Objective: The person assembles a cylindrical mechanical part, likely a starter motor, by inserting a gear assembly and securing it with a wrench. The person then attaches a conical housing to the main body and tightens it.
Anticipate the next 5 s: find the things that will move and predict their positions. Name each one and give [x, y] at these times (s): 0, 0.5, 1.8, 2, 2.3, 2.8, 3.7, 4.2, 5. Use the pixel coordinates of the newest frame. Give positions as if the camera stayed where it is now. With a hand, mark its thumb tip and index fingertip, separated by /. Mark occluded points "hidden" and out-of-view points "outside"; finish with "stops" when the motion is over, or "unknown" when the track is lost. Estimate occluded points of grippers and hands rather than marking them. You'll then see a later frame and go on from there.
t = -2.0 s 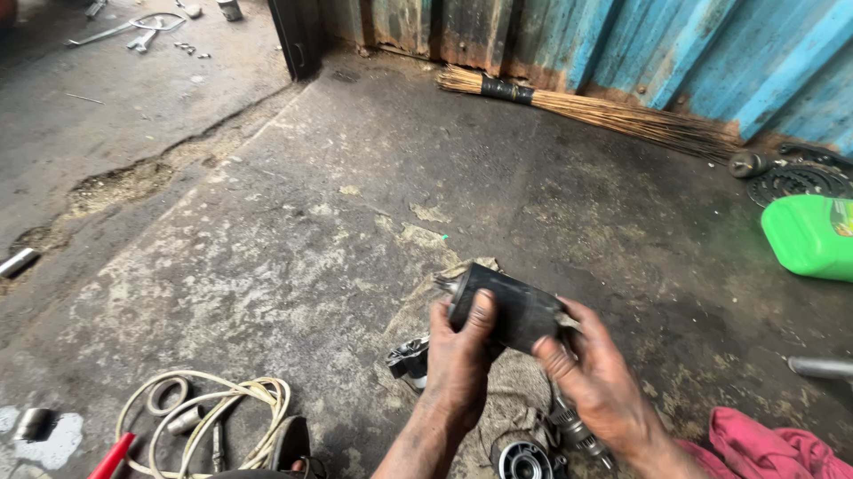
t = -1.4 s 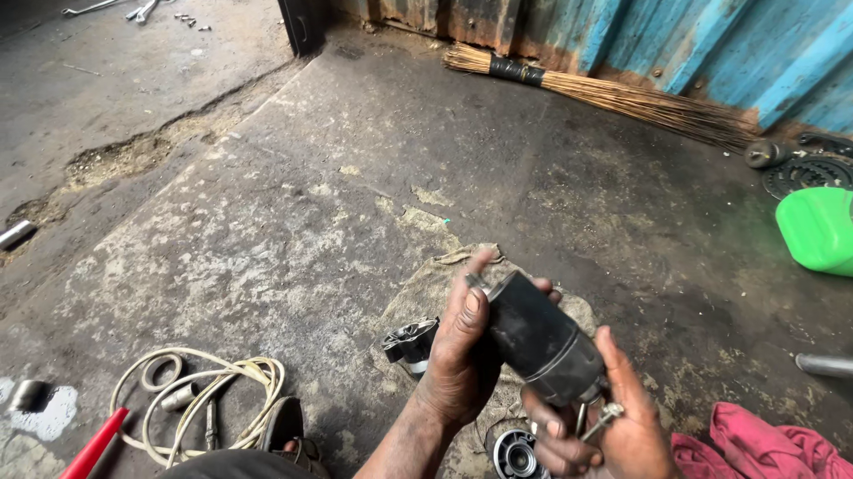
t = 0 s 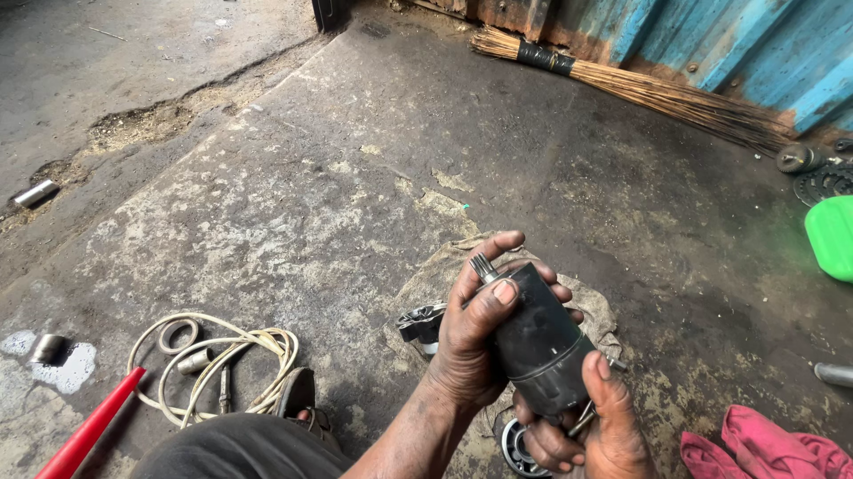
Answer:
black cylindrical starter motor body: [540, 341] [544, 334] [488, 298] [493, 301] [497, 306] [492, 303] [484, 295] [489, 297] [507, 305]
long steel through bolt: [582, 420] [590, 415] [622, 346] [646, 320] [610, 312] [574, 325] [522, 286] [529, 288] [551, 307]
long steel through bolt: hidden hidden [681, 320] [759, 346] [710, 357] [661, 413] [652, 357] [556, 366] [525, 355]
left hand: [511, 286]/[518, 237] [531, 293]/[526, 260] [479, 278]/[498, 274] [484, 279]/[506, 279] [493, 286]/[516, 287] [488, 281]/[505, 283] [476, 276]/[483, 270] [478, 275]/[497, 276] [505, 285]/[529, 291]
right hand: [603, 350]/[529, 367] [609, 348]/[543, 362] [646, 319]/[620, 309] [692, 330]/[712, 296] [643, 331]/[654, 311] [613, 344]/[620, 323] [617, 366]/[589, 338] [542, 363]/[535, 344] [534, 363]/[549, 322]

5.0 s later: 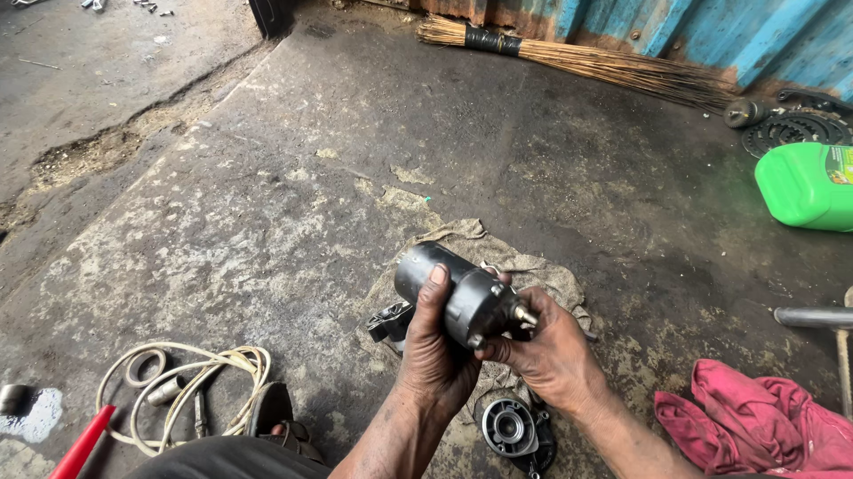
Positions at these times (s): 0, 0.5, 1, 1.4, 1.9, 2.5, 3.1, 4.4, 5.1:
black cylindrical starter motor body: [454, 294] [428, 292] [433, 304] [534, 396] [558, 409] [548, 403] [546, 400] [538, 394] [541, 392]
round motor end plate with bearing: [509, 427] [490, 433] [532, 349] [609, 280] [595, 324] [568, 321] [564, 326] [542, 317] [547, 313]
left hand: [444, 275]/[478, 277] [418, 270]/[437, 266] [435, 280]/[440, 280] [556, 416]/[527, 329] [565, 458]/[575, 363] [555, 408]/[571, 329] [559, 403]/[566, 331] [543, 364]/[560, 347] [543, 355]/[556, 354]
right hand: [484, 347]/[500, 305] [482, 420]/[507, 378] [516, 371]/[524, 360] [667, 270]/[603, 262] [654, 304]/[577, 296] [615, 308]/[557, 300] [613, 325]/[554, 311] [584, 317]/[535, 310] [590, 313]/[539, 307]

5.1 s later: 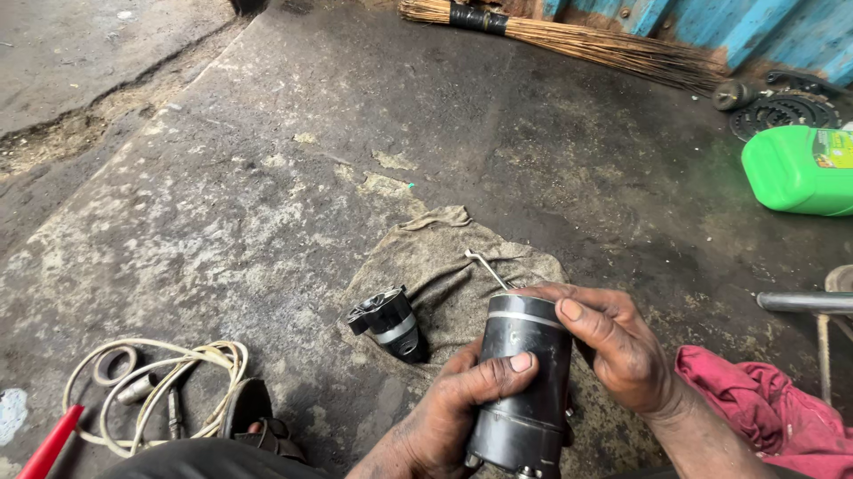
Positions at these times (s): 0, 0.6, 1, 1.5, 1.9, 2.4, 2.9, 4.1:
black cylindrical starter motor body: [521, 392] [521, 394] [520, 391] [514, 397] [519, 393] [518, 377] [521, 377] [424, 289]
round motor end plate with bearing: [528, 310] [529, 306] [528, 307] [525, 311] [526, 311] [514, 298] [518, 298] [388, 241]
left hand: [523, 356]/[538, 351] [521, 353]/[547, 349] [525, 361]/[542, 352] [518, 352]/[541, 358] [530, 365]/[529, 337] [539, 355]/[493, 283] [539, 352]/[494, 288] [405, 269]/[380, 248]
right hand: [573, 309]/[520, 303] [575, 305]/[523, 296] [568, 316]/[522, 303] [570, 318]/[517, 302] [576, 322]/[521, 305] [545, 294]/[512, 295] [547, 294]/[515, 294] [482, 334]/[490, 321]

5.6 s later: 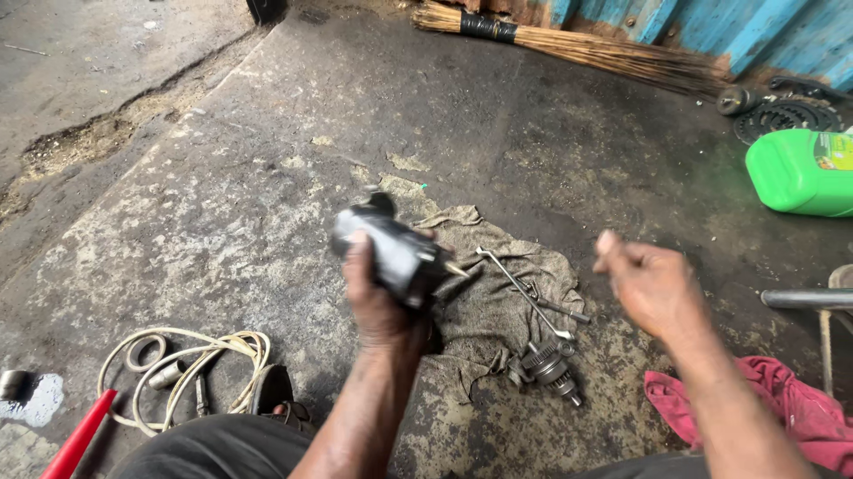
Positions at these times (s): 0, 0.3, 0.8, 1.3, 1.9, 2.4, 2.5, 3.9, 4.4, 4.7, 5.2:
black cylindrical starter motor body: [392, 257] [381, 257] [398, 262] [408, 253] stops
round motor end plate with bearing: [361, 221] [342, 229] [370, 235] [366, 241] [373, 241] [372, 241] [373, 243] [371, 231] stops
slim steel socket wrench: [558, 309] [558, 309] [557, 312] [497, 295] [488, 298] [496, 302] [494, 304] [494, 318] [486, 319] [489, 323] [493, 315]
left hand: [362, 237]/[376, 217] [345, 237]/[363, 228] [361, 239]/[390, 232] [386, 238]/[376, 247] [399, 241]/[380, 249] [400, 241]/[376, 248] [398, 240]/[385, 239] [409, 247]/[373, 237] [400, 247]/[376, 238] stops
right hand: [595, 243]/[596, 272] [574, 310]/[567, 299] [572, 331]/[564, 311] [503, 301]/[500, 288] [511, 288]/[498, 308] [503, 301]/[493, 301] [502, 302]/[491, 305] [500, 310]/[498, 317] [491, 323]/[486, 324] [494, 311]/[495, 322] [499, 309]/[490, 320]

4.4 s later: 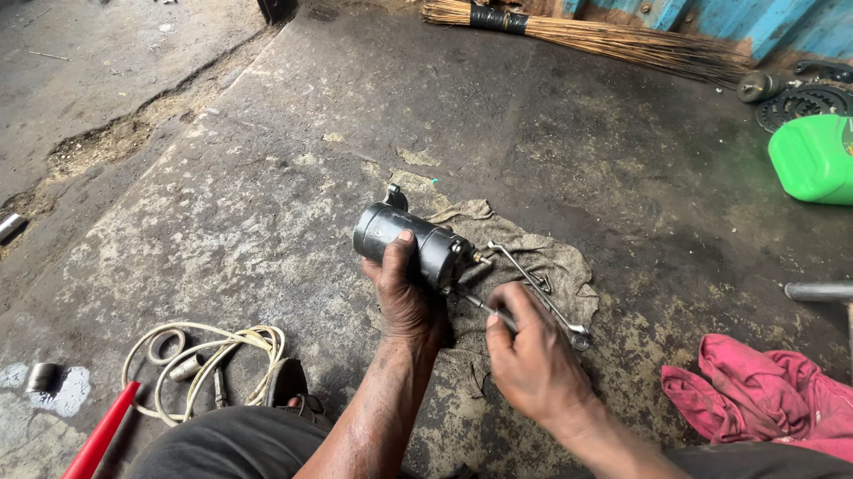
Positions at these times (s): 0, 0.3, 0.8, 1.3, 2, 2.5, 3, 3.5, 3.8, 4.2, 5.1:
slim steel socket wrench: [489, 310] [492, 314] [494, 307] [487, 307] [495, 319] [478, 306] [488, 313] [485, 311] [484, 315] [487, 323] [507, 287]
left hand: [404, 239]/[381, 232] [403, 239]/[383, 233] [405, 239]/[385, 231] [406, 243]/[391, 227] [414, 232]/[382, 230] [415, 235]/[383, 229] [416, 237]/[381, 233] [417, 235]/[382, 230] [420, 236]/[384, 230] [425, 238]/[388, 223] [434, 242]/[383, 238]
right hand: [496, 316]/[491, 317] [499, 303]/[500, 314] [504, 301]/[496, 312] [491, 319]/[490, 312] [502, 300]/[503, 332] [503, 293]/[496, 314] [495, 317]/[493, 317] [491, 323]/[489, 314] [493, 307]/[481, 325] [491, 314]/[479, 335] [525, 275]/[507, 312]

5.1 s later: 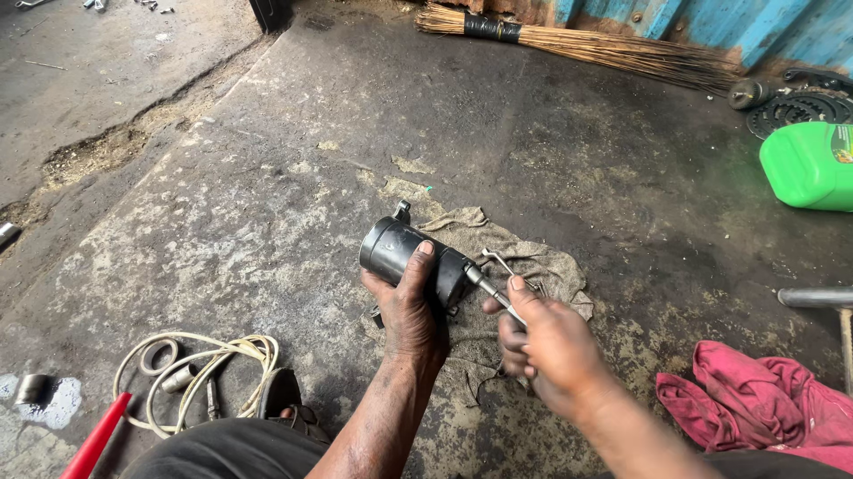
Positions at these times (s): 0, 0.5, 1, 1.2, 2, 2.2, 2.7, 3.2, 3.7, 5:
black cylindrical starter motor body: [417, 262] [421, 265] [418, 262] [415, 263] [418, 263] [424, 265] [426, 265] [422, 265] [424, 264] [409, 279]
round motor end plate with bearing: [378, 238] [382, 239] [378, 237] [376, 239] [378, 237] [385, 238] [387, 237] [384, 237] [386, 235] [385, 219]
left hand: [425, 252]/[377, 248] [432, 254]/[380, 249] [426, 251]/[377, 246] [425, 253]/[377, 248] [428, 254]/[377, 247] [432, 253]/[385, 244] [433, 254]/[385, 243] [433, 256]/[384, 246] [436, 255]/[388, 243] [347, 253]/[415, 224]
right hand: [517, 285]/[499, 322] [533, 283]/[508, 297] [516, 303]/[513, 304] [522, 295]/[509, 320] [513, 300]/[493, 308] [527, 297]/[514, 306] [515, 313]/[515, 303] [512, 310]/[510, 300] [507, 310]/[509, 303] [540, 318]/[548, 305]

